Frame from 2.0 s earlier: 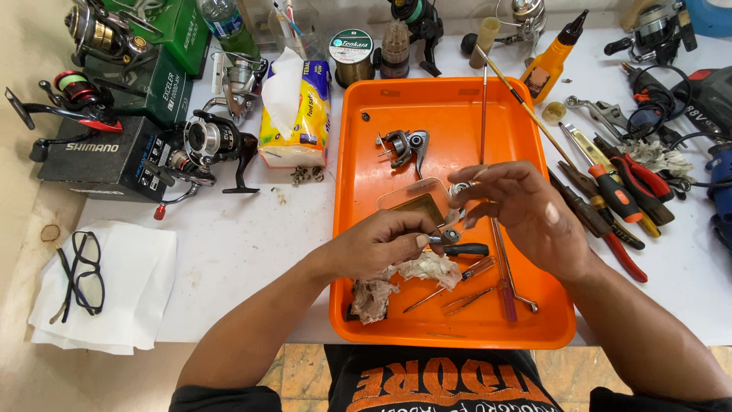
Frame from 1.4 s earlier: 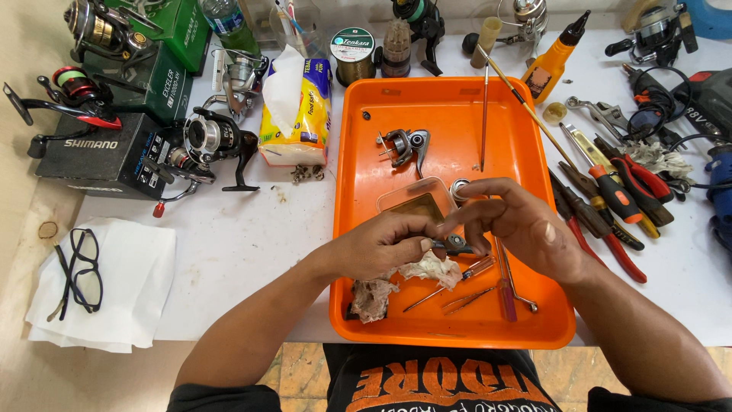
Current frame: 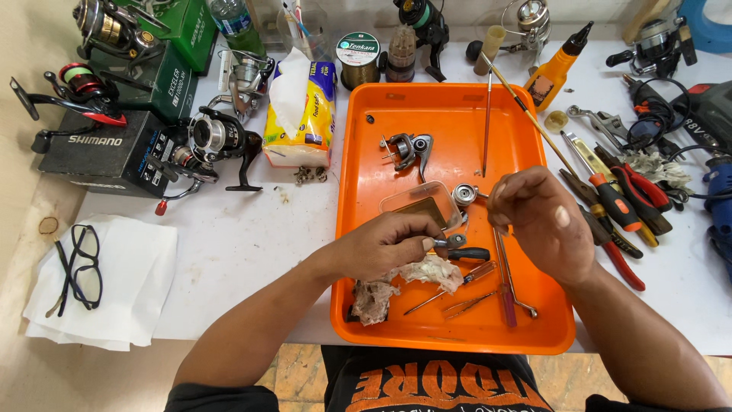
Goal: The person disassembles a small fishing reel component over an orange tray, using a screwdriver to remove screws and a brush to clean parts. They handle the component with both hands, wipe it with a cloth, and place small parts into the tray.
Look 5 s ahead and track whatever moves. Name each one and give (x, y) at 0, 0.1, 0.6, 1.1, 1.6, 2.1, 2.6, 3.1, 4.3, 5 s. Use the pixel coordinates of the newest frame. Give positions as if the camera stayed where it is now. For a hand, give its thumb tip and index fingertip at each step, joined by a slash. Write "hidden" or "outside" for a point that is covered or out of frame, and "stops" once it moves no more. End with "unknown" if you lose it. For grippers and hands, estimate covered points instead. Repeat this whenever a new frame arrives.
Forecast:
small grey metal reel arm: (450, 241) (450, 240) (449, 237) (449, 236) (448, 235) (436, 204) (440, 213) (444, 217) (447, 226) (443, 218)
left hand: (432, 244)/(442, 253) (429, 241)/(441, 250) (433, 239)/(442, 250) (431, 238)/(442, 249) (430, 236)/(440, 247) (428, 222)/(442, 229) (430, 218)/(444, 226) (430, 218)/(446, 225) (426, 230)/(439, 239) (428, 219)/(442, 225)
right hand: (563, 212)/(506, 191) (558, 215)/(493, 192) (551, 231)/(491, 196) (548, 231)/(479, 187) (553, 227)/(489, 172) (551, 217)/(496, 184) (545, 207)/(495, 184) (546, 215)/(487, 174) (551, 217)/(486, 170) (548, 212)/(489, 165)

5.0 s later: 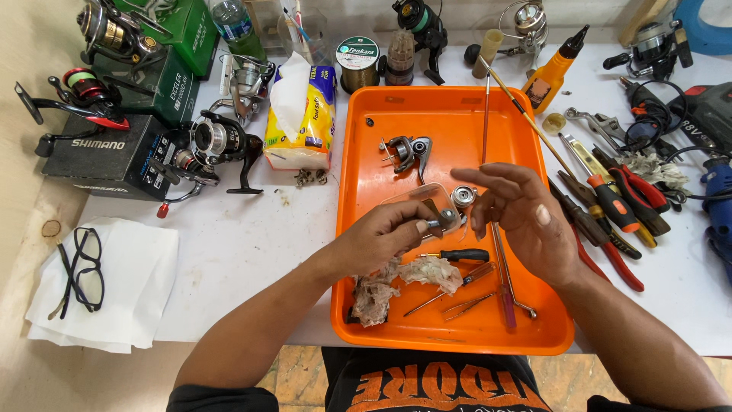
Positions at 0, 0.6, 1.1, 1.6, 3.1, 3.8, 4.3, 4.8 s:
small grey metal reel arm: (441, 220) (440, 215) (443, 221) (443, 227) (438, 212) (448, 241) stops
left hand: (426, 221)/(441, 227) (423, 214)/(439, 218) (425, 224)/(439, 231) (426, 228)/(438, 237) (427, 223)/(440, 229) (429, 240)/(441, 250) (432, 244)/(445, 255) (433, 246)/(441, 257)
right hand: (545, 214)/(486, 167) (544, 217)/(487, 162) (548, 218)/(489, 163) (542, 209)/(491, 181) (548, 206)/(497, 186) (552, 193)/(509, 184) (540, 243)/(461, 196) (544, 238)/(479, 190)

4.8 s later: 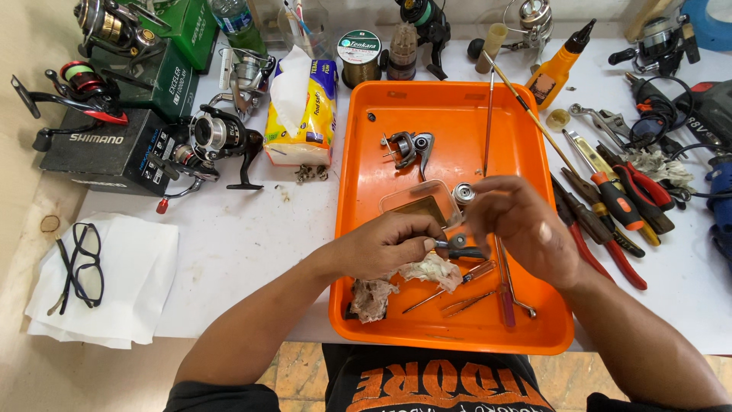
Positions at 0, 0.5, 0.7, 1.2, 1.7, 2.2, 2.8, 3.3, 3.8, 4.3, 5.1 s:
small grey metal reel arm: (451, 244) (406, 174) (398, 159) (366, 144) (354, 136) (339, 122) (345, 128) (343, 124) (347, 137) (361, 150) (392, 185)
crumpled whitish tissue: (432, 270) (432, 270) (421, 269) (428, 285) (501, 221) (421, 316) (429, 304) stops
small black cap: (371, 117) (371, 117) (371, 117) (371, 117) (371, 117) (371, 117) (371, 117) (368, 113) hidden hidden (424, 183)
left hand: (434, 243)/(442, 254) (399, 188)/(414, 179) (390, 180)/(406, 171) (358, 163)/(378, 154) (346, 158)/(359, 153) (337, 139)/(346, 136) (350, 145)/(354, 135) (348, 140)/(349, 132) (347, 147)/(353, 141) (358, 162)/(363, 155) (413, 199)/(407, 189)
right hand: (547, 236)/(481, 187) (454, 239)/(446, 226) (437, 280)/(418, 261) (449, 278)/(420, 276) (527, 211)/(485, 196) (427, 324)/(396, 301) (391, 137)/(391, 128) (367, 121)/(373, 107) (372, 111)/(374, 108) (395, 117)/(392, 115) (431, 190)/(420, 177)

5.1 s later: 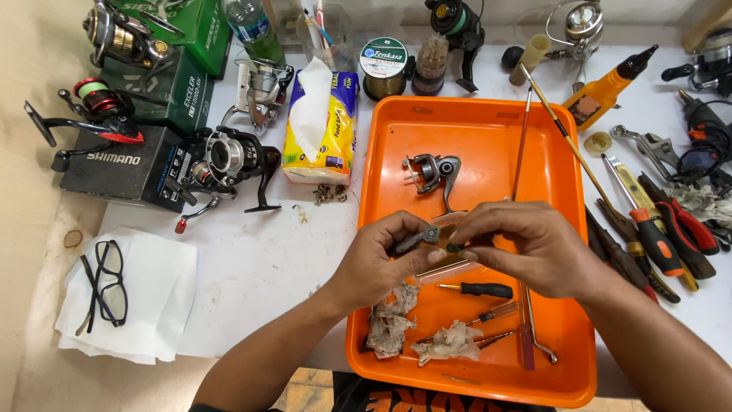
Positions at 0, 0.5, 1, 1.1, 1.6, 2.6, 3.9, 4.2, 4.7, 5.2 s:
small grey metal reel arm: (419, 238) (430, 247) (428, 248) (432, 252) (437, 270) (433, 269) (379, 197) (375, 199) (379, 208) (396, 220)
small black cap: (454, 246) (454, 254) (459, 253) (460, 253) (462, 275) (452, 281) (393, 193) (390, 194) (396, 205) (416, 217)
left hand: (441, 258)/(434, 241) (453, 271)/(450, 255) (452, 280)/(453, 262) (452, 282)/(453, 265) (447, 282)/(449, 279) (453, 294)/(442, 267) (389, 200)/(390, 202) (388, 201)/(387, 201) (399, 214)/(397, 210) (417, 230)/(407, 229)
right hand: (461, 253)/(450, 240) (459, 263)/(450, 251) (449, 257)/(444, 247) (457, 255)/(455, 244) (467, 284)/(463, 270) (466, 298)/(456, 264) (422, 133)/(427, 127) (401, 134)/(399, 126) (398, 135)/(398, 128) (437, 219)/(441, 213)

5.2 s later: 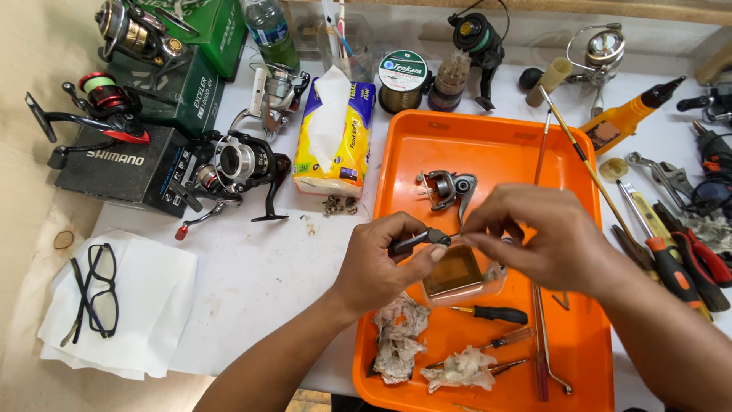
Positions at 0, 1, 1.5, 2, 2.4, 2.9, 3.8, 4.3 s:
small grey metal reel arm: (416, 239) (439, 260) (442, 261) (445, 266) (444, 267) (445, 272) stops
small black cap: (438, 237) (464, 266) (465, 266) (468, 266) (466, 266) (471, 272) (469, 272) hidden
left hand: (439, 251)/(427, 249) (465, 284)/(445, 257) (474, 285)/(448, 259) (476, 283)/(457, 269) (474, 281)/(456, 269) (471, 279)/(460, 278) (469, 281)/(459, 280) (478, 286)/(459, 285)
right hand: (463, 241)/(468, 235) (479, 276)/(487, 272) (481, 273)/(479, 261) (480, 272)/(476, 258) (481, 269)/(477, 258) (481, 271)/(472, 262) (477, 272)/(466, 263) (477, 280)/(466, 271)

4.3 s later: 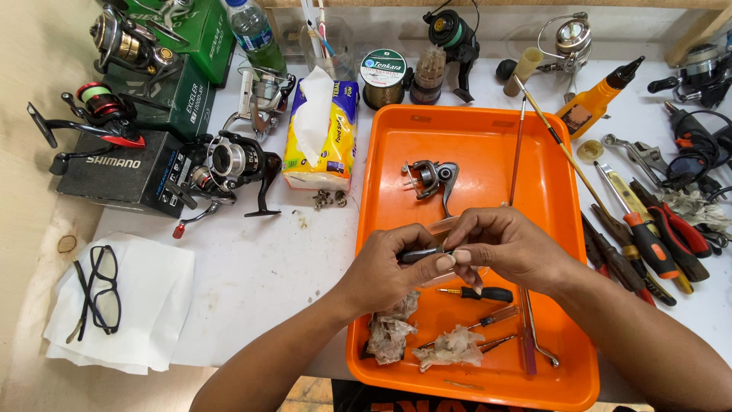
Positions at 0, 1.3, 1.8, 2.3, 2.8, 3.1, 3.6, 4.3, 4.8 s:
small grey metal reel arm: (426, 253) (405, 238) (395, 231) (393, 232) (398, 232) (405, 238) (408, 230) stops
clear plastic tub of brown liquid: (447, 250) (447, 250) (429, 243) (414, 213) (412, 200) stops
black-handled screwdriver with gold shaft: (479, 293) (479, 293) (479, 293) (479, 293) (479, 293) (476, 296) (494, 264) (483, 269) (481, 266)
silver and black reel body: (432, 177) (432, 177) (432, 177) (430, 162) (433, 148) stops
left hand: (452, 260)/(437, 263) (426, 248)/(414, 247) (423, 243)/(408, 239) (418, 242)/(406, 234) (421, 245)/(407, 240) (430, 253)/(417, 244) (423, 251)/(408, 232) (438, 251)/(412, 232) (434, 248)/(409, 232)
right hand: (452, 255)/(442, 248) (481, 294)/(477, 279) (456, 269)/(458, 265) (433, 243)/(438, 240) (457, 252)/(461, 238) (487, 307)/(486, 289) (502, 283)/(496, 250) (496, 272)/(482, 258) (506, 265)/(476, 263)

